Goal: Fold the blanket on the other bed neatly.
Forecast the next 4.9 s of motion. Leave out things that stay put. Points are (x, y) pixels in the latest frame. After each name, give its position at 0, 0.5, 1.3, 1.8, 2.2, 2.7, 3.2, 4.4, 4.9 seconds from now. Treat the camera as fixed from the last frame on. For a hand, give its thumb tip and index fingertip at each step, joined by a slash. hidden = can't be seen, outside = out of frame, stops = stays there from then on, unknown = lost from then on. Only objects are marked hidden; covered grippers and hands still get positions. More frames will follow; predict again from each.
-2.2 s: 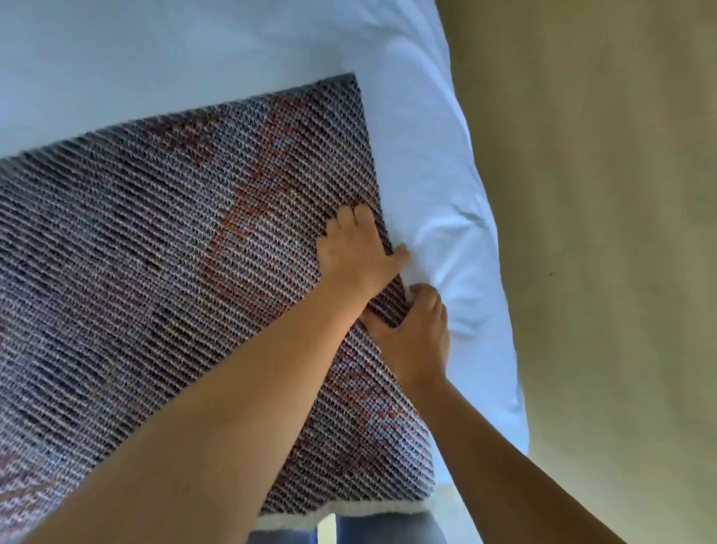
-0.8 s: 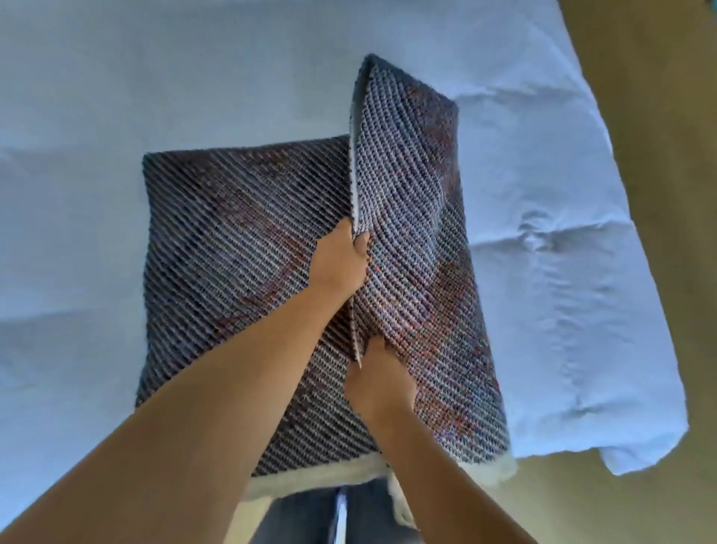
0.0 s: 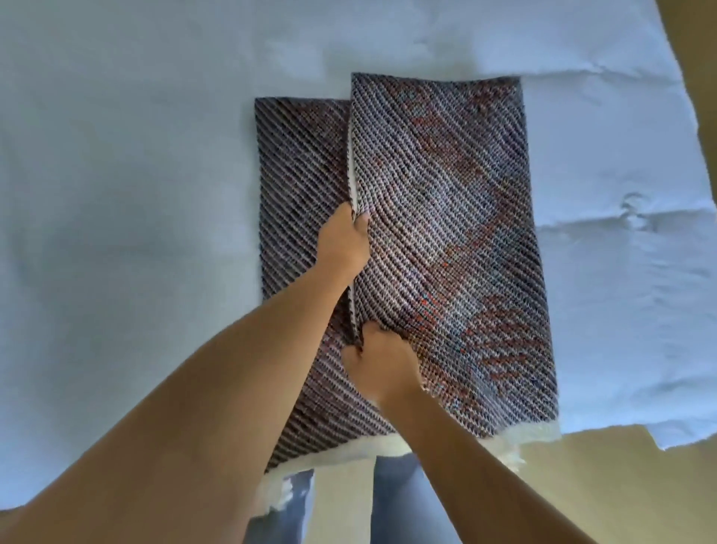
multicolored knitted blanket: (420, 264) (385, 269) (368, 256) (376, 262) (375, 263) (373, 255) (373, 255) (373, 255) (368, 260)
left hand: (361, 210)/(343, 203) (281, 243)/(272, 229) (265, 437)/(254, 462) (300, 468)/(276, 475) (298, 426)/(268, 381) (314, 383)/(273, 345) (338, 277)/(316, 236) (338, 116)/(318, 97) (332, 128)/(287, 127)
right hand: (350, 340)/(365, 344) (251, 355)/(264, 364) (255, 498)/(252, 499) (337, 446)/(343, 406) (321, 441)/(323, 397) (403, 396)/(418, 349) (403, 294)/(422, 257) (422, 124)/(438, 103) (410, 129)/(430, 115)

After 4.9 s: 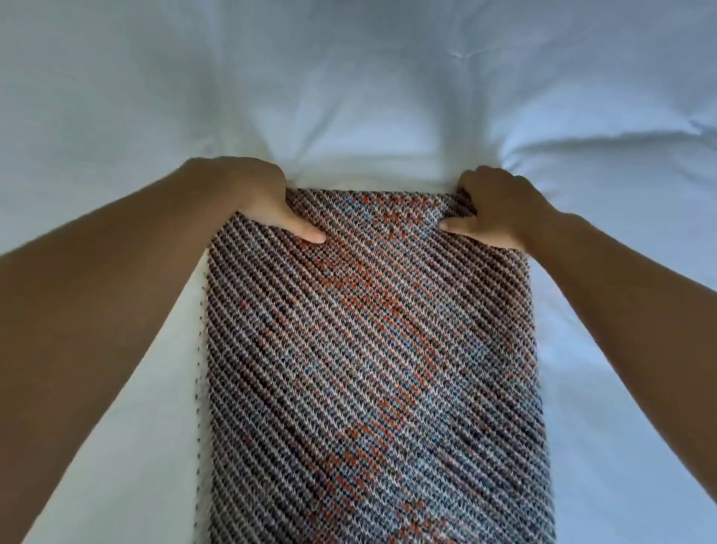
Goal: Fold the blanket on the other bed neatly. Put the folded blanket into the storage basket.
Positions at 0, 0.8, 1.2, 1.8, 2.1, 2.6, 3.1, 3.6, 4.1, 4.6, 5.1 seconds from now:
multicolored knitted blanket: (375, 393) outside outside (385, 514) outside outside outside outside outside (393, 535) outside
left hand: (328, 241)/(272, 213) (278, 417)/(118, 387) outside outside outside (332, 501)/(277, 449) outside outside outside/(261, 512) outside/(275, 513) outside
right hand: (436, 219)/(464, 199) (577, 325)/(662, 300) outside outside outside (419, 489)/(430, 427) outside outside outside/(376, 513) (455, 531)/(550, 461) outside

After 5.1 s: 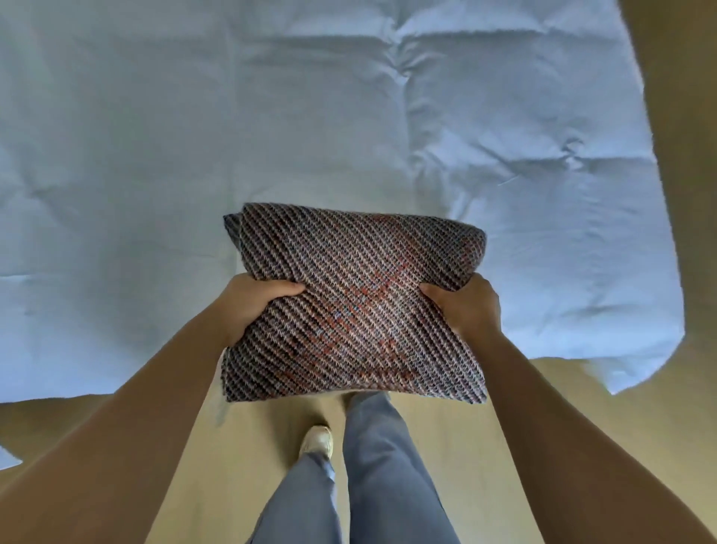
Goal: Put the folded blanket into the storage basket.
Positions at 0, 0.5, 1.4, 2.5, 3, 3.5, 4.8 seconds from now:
multicolored knitted blanket: (358, 303) (599, 497) outside outside outside outside outside
left hand: (309, 290)/(294, 282) (631, 494)/(601, 454) outside unknown
right hand: (420, 280)/(450, 279) outside outside unknown

